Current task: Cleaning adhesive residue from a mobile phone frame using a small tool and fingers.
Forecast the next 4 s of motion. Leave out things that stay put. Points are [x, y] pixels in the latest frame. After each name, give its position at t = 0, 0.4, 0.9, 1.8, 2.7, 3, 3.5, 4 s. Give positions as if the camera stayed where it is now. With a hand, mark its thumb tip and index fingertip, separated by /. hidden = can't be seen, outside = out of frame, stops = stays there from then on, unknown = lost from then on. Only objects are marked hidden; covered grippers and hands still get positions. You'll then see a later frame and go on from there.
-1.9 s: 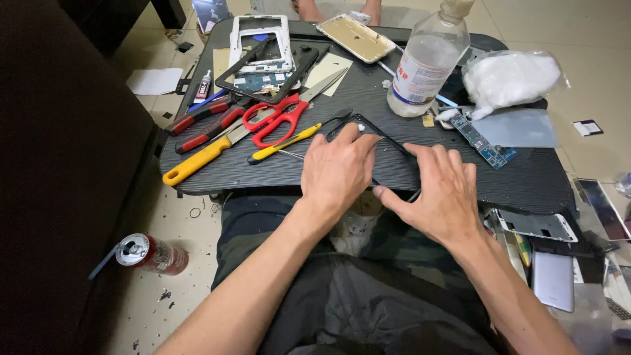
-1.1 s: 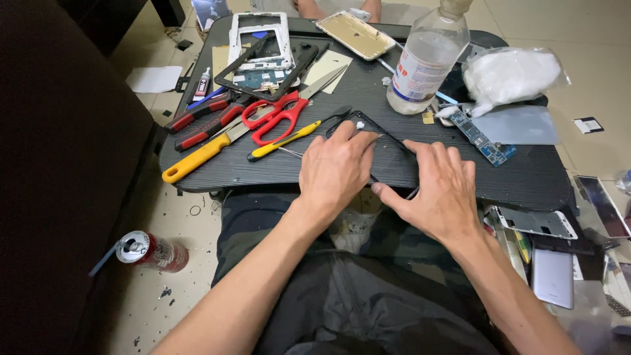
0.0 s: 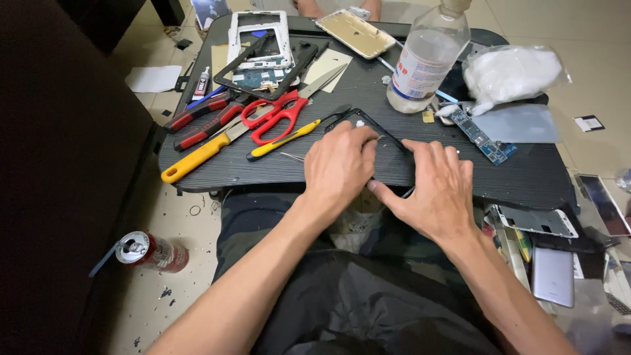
flat metal tweezers: [375, 139] [375, 136] [379, 136] [365, 125] [365, 137] stops
left hand: [373, 143]/[375, 140] [370, 139]/[373, 132] [372, 140]/[374, 135] [356, 134]/[356, 122] [356, 144]/[361, 137] [357, 144]/[363, 139] [358, 145]/[366, 138] [361, 148]/[367, 143]
right hand: [375, 187]/[406, 143] [373, 184]/[407, 142] [370, 183]/[408, 143] [405, 151]/[409, 150] [394, 155]/[397, 157] stops

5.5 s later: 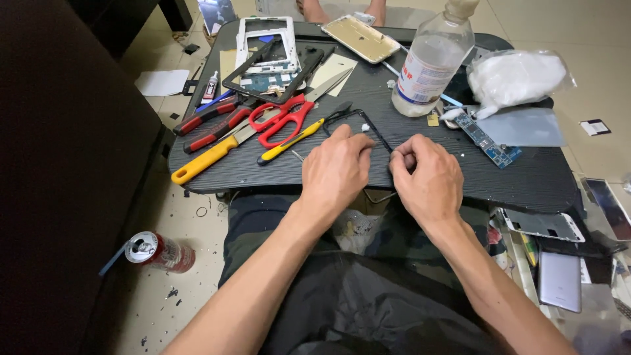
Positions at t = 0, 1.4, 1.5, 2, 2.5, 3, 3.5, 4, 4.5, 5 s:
flat metal tweezers: [372, 145] [367, 131] [363, 126] [365, 130] [368, 131] stops
left hand: [364, 151]/[370, 147] [362, 132]/[366, 128] [358, 127]/[361, 124] [360, 127]/[367, 128] [362, 128]/[367, 129] [359, 127]/[364, 127] [363, 132]/[368, 130] stops
right hand: [399, 160]/[399, 162] [403, 149]/[403, 150] stops

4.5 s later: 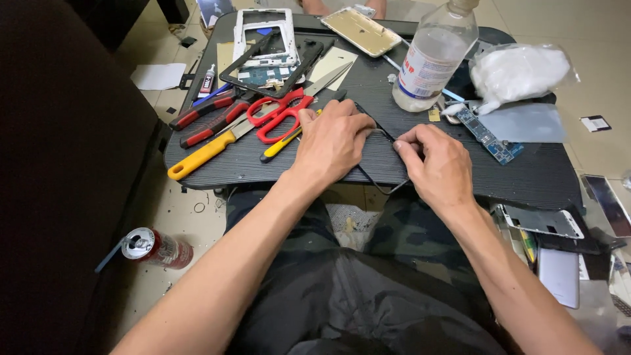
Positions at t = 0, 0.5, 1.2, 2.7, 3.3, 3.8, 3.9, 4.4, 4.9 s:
left hand: [366, 130]/[371, 128] [367, 130]/[371, 129] [362, 122]/[365, 120] [362, 122]/[365, 122] [362, 119]/[363, 118] [365, 129]/[369, 129] [361, 123]/[364, 123] stops

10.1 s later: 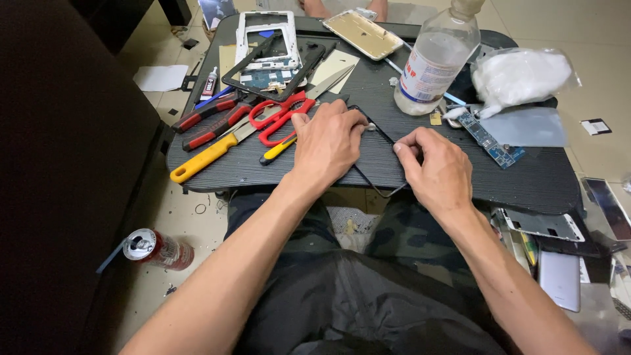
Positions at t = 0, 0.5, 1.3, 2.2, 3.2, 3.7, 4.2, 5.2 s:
thin black phone frame: [370, 150] [369, 151] [369, 149] [369, 148] [369, 137] [369, 131] [375, 123] [372, 128]
flat metal tweezers: [366, 126] [365, 127] [366, 126] [366, 125] [356, 112] [352, 102] [336, 114] [307, 136]
left hand: [360, 125]/[364, 125] [360, 124]/[364, 124] [361, 124]/[363, 126] [359, 125]/[362, 125] [354, 116]/[354, 109] [349, 112]/[356, 93] [340, 99]/[347, 88] [389, 117]/[388, 118]
right hand: [401, 149]/[404, 151] [399, 149]/[402, 151] [402, 149]/[402, 150] [402, 149]/[403, 150] [400, 138]/[403, 140] stops

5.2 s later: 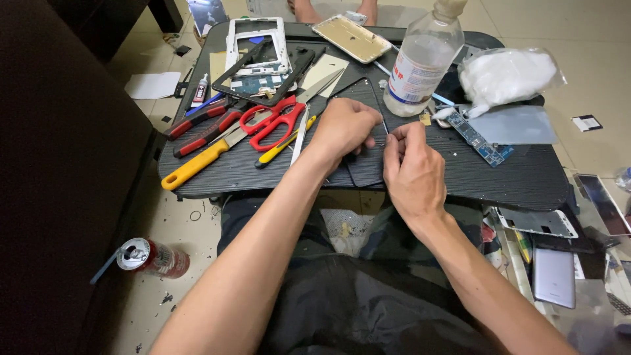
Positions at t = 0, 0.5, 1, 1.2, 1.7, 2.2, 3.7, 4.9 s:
flat metal tweezers: [300, 137] [300, 137] [300, 137] [300, 137] [300, 137] [300, 137] [300, 137] [319, 104]
yellow and black brush: [290, 140] [290, 140] [290, 140] [290, 140] [290, 140] [290, 140] [290, 140] [301, 124]
left hand: [378, 121]/[378, 122] [371, 119]/[371, 127] [364, 112]/[369, 129] [366, 118]/[368, 126] [373, 126]/[374, 127] [372, 134]/[376, 144] [362, 114]/[370, 123] [297, 136]/[291, 122]

